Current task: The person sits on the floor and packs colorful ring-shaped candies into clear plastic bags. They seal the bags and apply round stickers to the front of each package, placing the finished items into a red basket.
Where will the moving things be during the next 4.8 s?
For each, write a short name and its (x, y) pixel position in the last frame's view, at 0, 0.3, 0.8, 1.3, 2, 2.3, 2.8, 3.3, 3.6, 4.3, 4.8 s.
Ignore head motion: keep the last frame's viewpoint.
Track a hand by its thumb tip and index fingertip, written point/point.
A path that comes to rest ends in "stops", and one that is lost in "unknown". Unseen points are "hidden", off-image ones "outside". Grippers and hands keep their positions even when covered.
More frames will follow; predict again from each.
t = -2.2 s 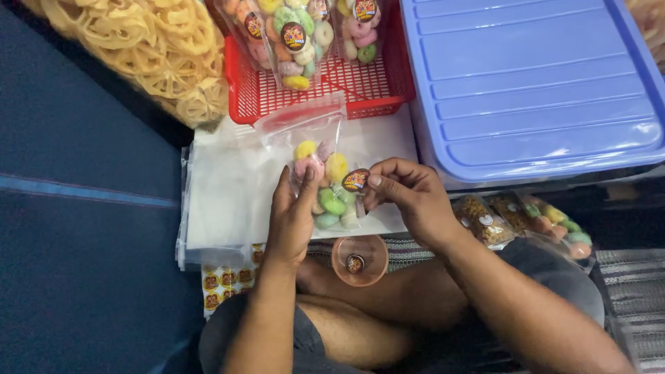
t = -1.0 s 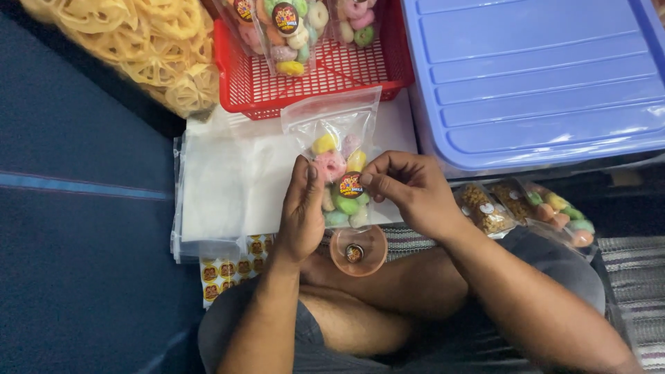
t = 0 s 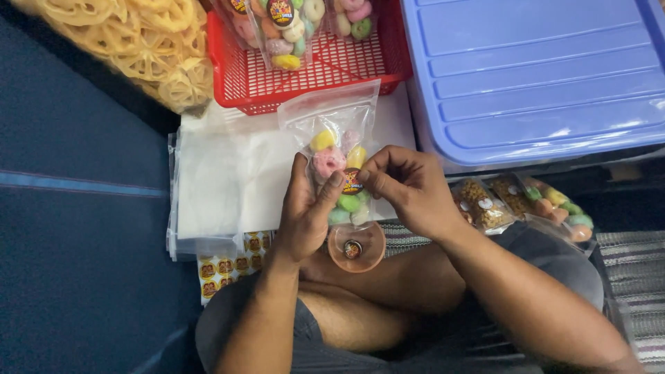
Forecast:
left hand: (343, 176)/(336, 151) (348, 176)/(339, 153) (351, 173)/(340, 160) (352, 174)/(341, 162) (332, 166)/(331, 152) (328, 167)/(331, 154) (320, 165)/(326, 148) (345, 181)/(334, 137) (340, 195)/(326, 135) (348, 181)/(333, 132) (329, 176)/(322, 140)
right hand: (358, 174)/(361, 180) (356, 173)/(361, 180) (354, 172)/(360, 176) (356, 176)/(366, 177) (358, 160)/(371, 149) (343, 180)/(366, 142) (353, 163)/(357, 136) (349, 170)/(354, 135) (360, 165)/(356, 138) (349, 174)/(353, 141) (349, 172)/(354, 145)

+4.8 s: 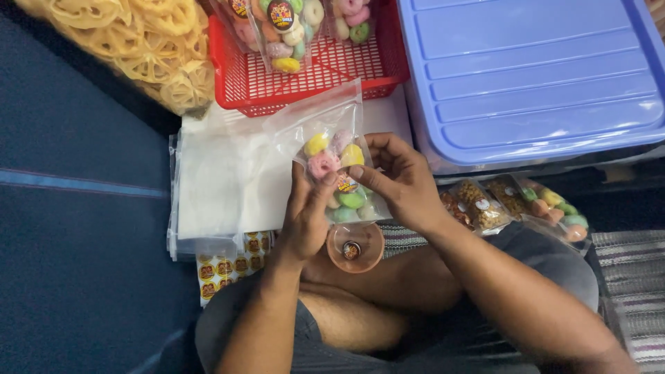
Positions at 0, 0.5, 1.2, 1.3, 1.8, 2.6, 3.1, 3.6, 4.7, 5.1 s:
clear bag of colorful ring candies: (330, 159) (325, 158) (333, 174) (332, 172) (316, 177) outside (333, 3) (331, 14) stops
round dark logo sticker: (346, 181) (342, 181) (344, 190) (342, 193) (333, 195) outside (342, 25) (332, 21) stops
left hand: (328, 174)/(321, 140) (348, 200)/(325, 140) (333, 197)/(326, 147) (327, 194)/(323, 144) (326, 200)/(318, 157) (314, 170)/(306, 142) (316, 172)/(310, 146) (317, 172)/(310, 148) (334, 178)/(334, 168) (442, 231)/(445, 221)
right hand: (348, 171)/(352, 145) (359, 170)/(356, 144) (366, 158)/(359, 150) (358, 160)/(353, 142) (348, 125)/(337, 122) outside outside outside (373, 179)/(372, 172) (488, 222)/(489, 214)

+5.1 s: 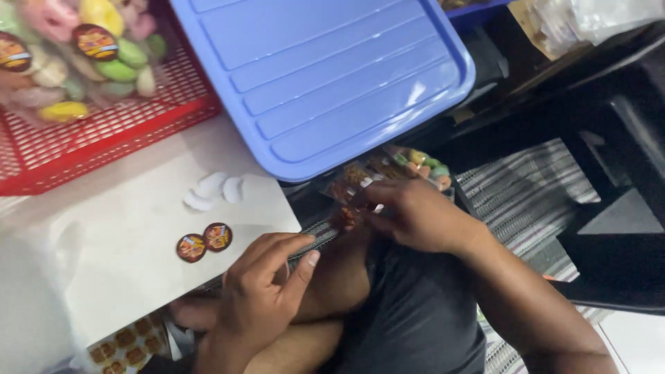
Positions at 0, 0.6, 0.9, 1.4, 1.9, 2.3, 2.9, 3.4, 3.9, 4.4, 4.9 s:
clear bag of orange, green and yellow candies: (421, 168) (421, 168) (419, 162) (463, 160) (399, 229) (21, 323) outside outside outside stops
clear bag of pink, green and yellow candies: hidden hidden hidden (464, 206) (446, 299) (254, 306) (104, 279) (102, 280) (80, 283) stops
clear bag of pink, yellow and white candies: hidden (477, 282) (477, 282) (477, 282) (477, 282) (477, 282) (477, 282) (477, 282) (477, 282) (477, 282) (512, 315)
left hand: (315, 251)/(315, 238) (402, 186)/(394, 180) (423, 183)/(413, 162) (456, 194)/(459, 149) (365, 205)/(410, 194) (90, 335)/(35, 297) outside (99, 323)/(32, 286) (258, 297)/(226, 263) (513, 274)/(516, 252) (479, 234)/(468, 241)
right hand: (359, 219)/(358, 210) (437, 198)/(450, 170) (428, 196)/(433, 166) (482, 201)/(490, 184) (520, 282)/(507, 241) (244, 284)/(246, 263) (20, 204)/(52, 148) (107, 365)/(59, 298) (268, 312)/(247, 254) (504, 302)/(510, 279) (458, 312)/(463, 305)

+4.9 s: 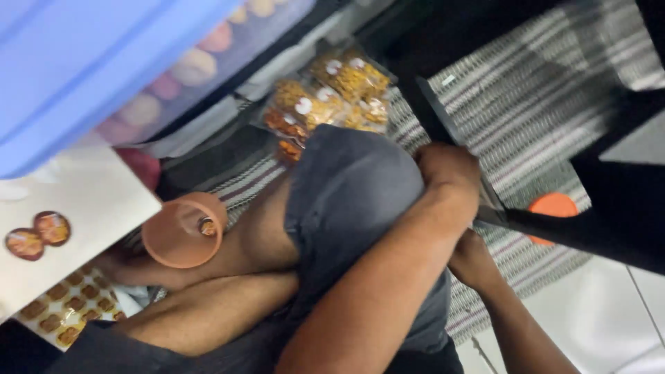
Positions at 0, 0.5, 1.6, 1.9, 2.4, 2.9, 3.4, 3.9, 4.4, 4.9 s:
clear bag of pink, yellow and white candies: (508, 245) (540, 253) outside outside outside outside outside outside outside outside
left hand: (469, 161)/(457, 167) (517, 227)/(550, 205) outside outside outside outside outside outside outside outside
right hand: (439, 248)/(449, 238) (527, 231)/(516, 222) outside outside outside outside outside outside outside outside

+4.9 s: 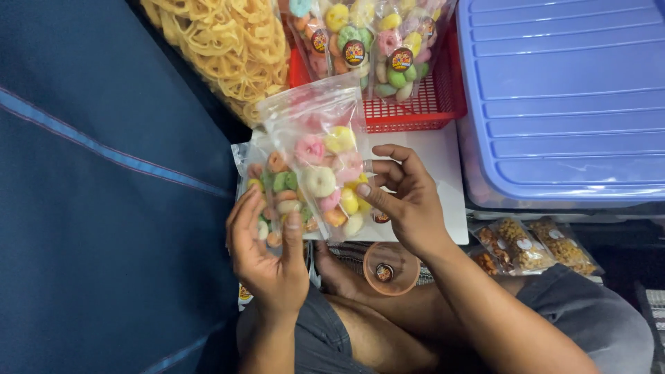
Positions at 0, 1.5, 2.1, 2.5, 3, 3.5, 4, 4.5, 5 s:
clear bag of pink, yellow and white candies: (328, 166) (325, 216) (396, 171) (416, 179) stops
round dark logo sticker: hidden (405, 212) (451, 214) (445, 209) (412, 208) (403, 213) (400, 217) (400, 216) (397, 223)
left hand: (296, 215)/(258, 194) (297, 183)/(301, 182) (380, 150)/(377, 141) (410, 155)/(365, 124) (411, 213)/(405, 206) (407, 212)/(402, 207) (408, 220)/(404, 213) (407, 218)/(406, 212) (405, 224)/(402, 218)
right hand: (359, 188)/(374, 152) (400, 224)/(403, 207) (455, 217)/(446, 207) (450, 207)/(441, 197) (417, 216)/(414, 205) (418, 217)/(408, 212) (413, 226)/(406, 223) (414, 226)/(405, 224) (413, 234)/(408, 232)

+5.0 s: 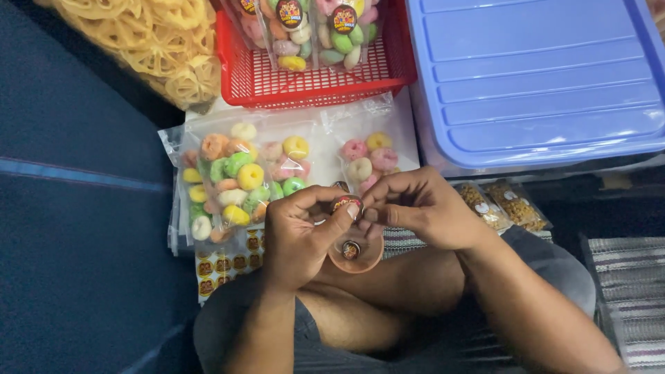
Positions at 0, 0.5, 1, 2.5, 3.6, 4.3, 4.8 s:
round dark logo sticker: (347, 206) (358, 219) (345, 212) (361, 192) (349, 190) (362, 193) (365, 201)
left hand: (356, 206)/(353, 199) (370, 221)/(366, 214) (352, 213)/(350, 204) (360, 197)/(357, 189) (353, 196)/(345, 188) (360, 198)/(359, 190) (361, 205)/(364, 196)
right hand: (365, 216)/(361, 214) (365, 228)/(367, 228) (364, 222)/(360, 220) (370, 203)/(366, 206) (363, 206)/(360, 204) (366, 208)/(365, 209) (365, 209)/(366, 211)

